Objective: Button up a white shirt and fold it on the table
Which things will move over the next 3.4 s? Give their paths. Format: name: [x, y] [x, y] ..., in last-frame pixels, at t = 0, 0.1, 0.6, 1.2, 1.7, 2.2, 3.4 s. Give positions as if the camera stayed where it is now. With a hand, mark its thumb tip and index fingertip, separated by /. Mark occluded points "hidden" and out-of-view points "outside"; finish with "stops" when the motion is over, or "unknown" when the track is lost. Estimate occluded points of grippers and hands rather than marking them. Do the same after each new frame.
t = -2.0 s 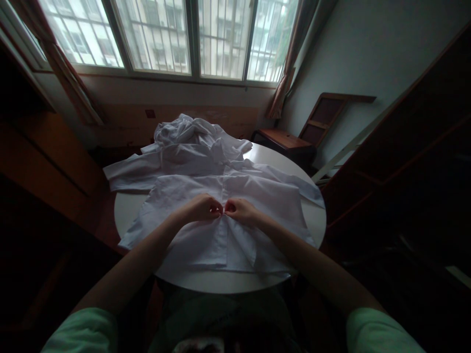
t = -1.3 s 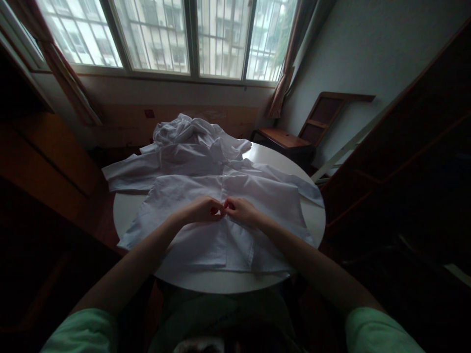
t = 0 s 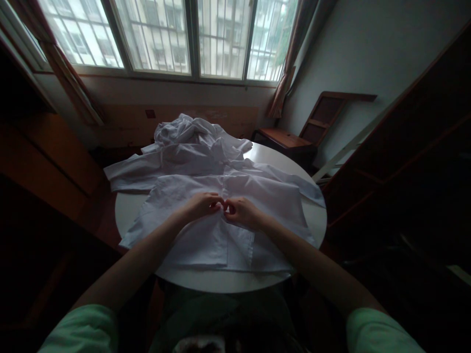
white button-up shirt: [224, 195] [225, 195] [225, 194] [224, 194] [225, 195] [225, 200] [232, 221]
left hand: [219, 207]/[224, 207] [220, 207]/[224, 208] [224, 207]/[225, 209] [223, 206]/[224, 208] [221, 209]/[225, 203] [165, 263]/[186, 241] unknown
right hand: [228, 215]/[224, 213] [227, 215]/[224, 213] [228, 215]/[225, 214] [227, 214]/[225, 213] [223, 215]/[224, 214] [259, 303]/[240, 269] [345, 315]/[331, 310]

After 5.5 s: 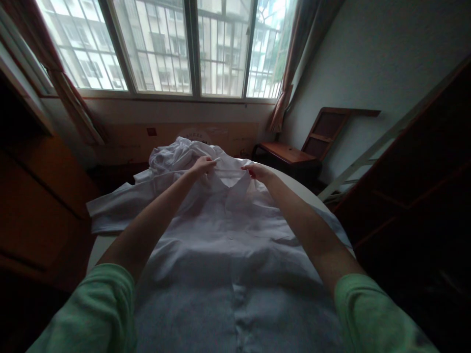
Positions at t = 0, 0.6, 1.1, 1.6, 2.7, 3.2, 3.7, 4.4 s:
white button-up shirt: [233, 245] [235, 264] [233, 267] [234, 269] [235, 265] [235, 265] [235, 266] [236, 271]
left hand: [216, 164]/[215, 167] [215, 171]/[210, 174] [209, 167]/[210, 173] [205, 168]/[204, 174] [197, 175]/[197, 174] [199, 166]/[201, 167] [206, 164]/[202, 168] [215, 184]/[215, 176]
right hand: [240, 168]/[241, 170] [240, 173]/[242, 173] [252, 171]/[250, 171] [253, 171]/[251, 172] [251, 174]/[253, 174] [255, 168]/[252, 165] [252, 164]/[254, 165] [235, 175]/[234, 176]

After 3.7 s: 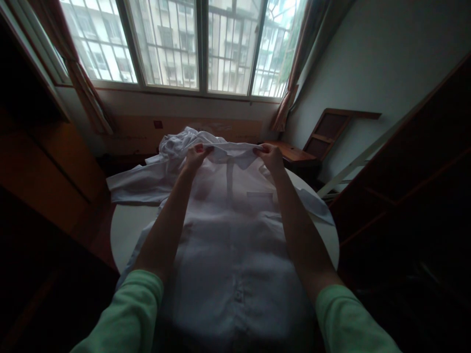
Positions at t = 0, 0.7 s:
left hand: [213, 148]/[209, 151] [220, 163]/[220, 158]
right hand: [253, 150]/[255, 151] [237, 159]/[236, 161]

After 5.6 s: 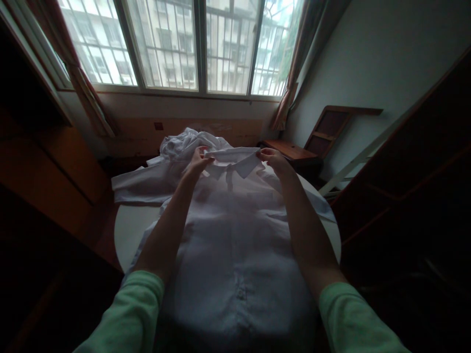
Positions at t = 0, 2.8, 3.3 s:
left hand: [213, 160]/[208, 150] [216, 164]/[217, 168] [214, 175]/[215, 175]
right hand: [254, 152]/[258, 155] [249, 166]/[248, 167] [255, 166]/[254, 167]

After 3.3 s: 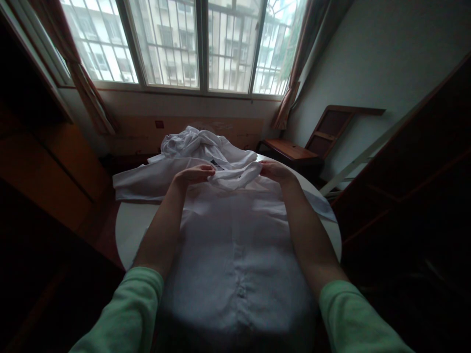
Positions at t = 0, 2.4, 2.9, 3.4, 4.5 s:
left hand: [215, 174]/[216, 174] [206, 156]/[211, 152] [209, 152]/[211, 145] [210, 152]/[214, 147] [216, 156]/[214, 153]
right hand: [256, 166]/[255, 166] [257, 154]/[256, 152] unknown

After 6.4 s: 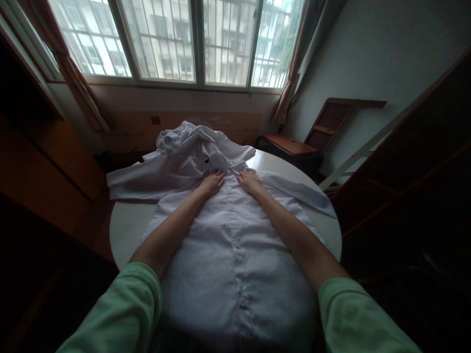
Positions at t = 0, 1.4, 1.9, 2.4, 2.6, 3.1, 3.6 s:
left hand: [224, 181]/[226, 175] [103, 171]/[123, 174] unknown
right hand: [237, 176]/[239, 172] [244, 178]/[246, 174] [247, 177]/[247, 173] [276, 167]/[265, 168] [283, 160]/[270, 171] [280, 182]/[281, 177] [282, 184]/[283, 180]

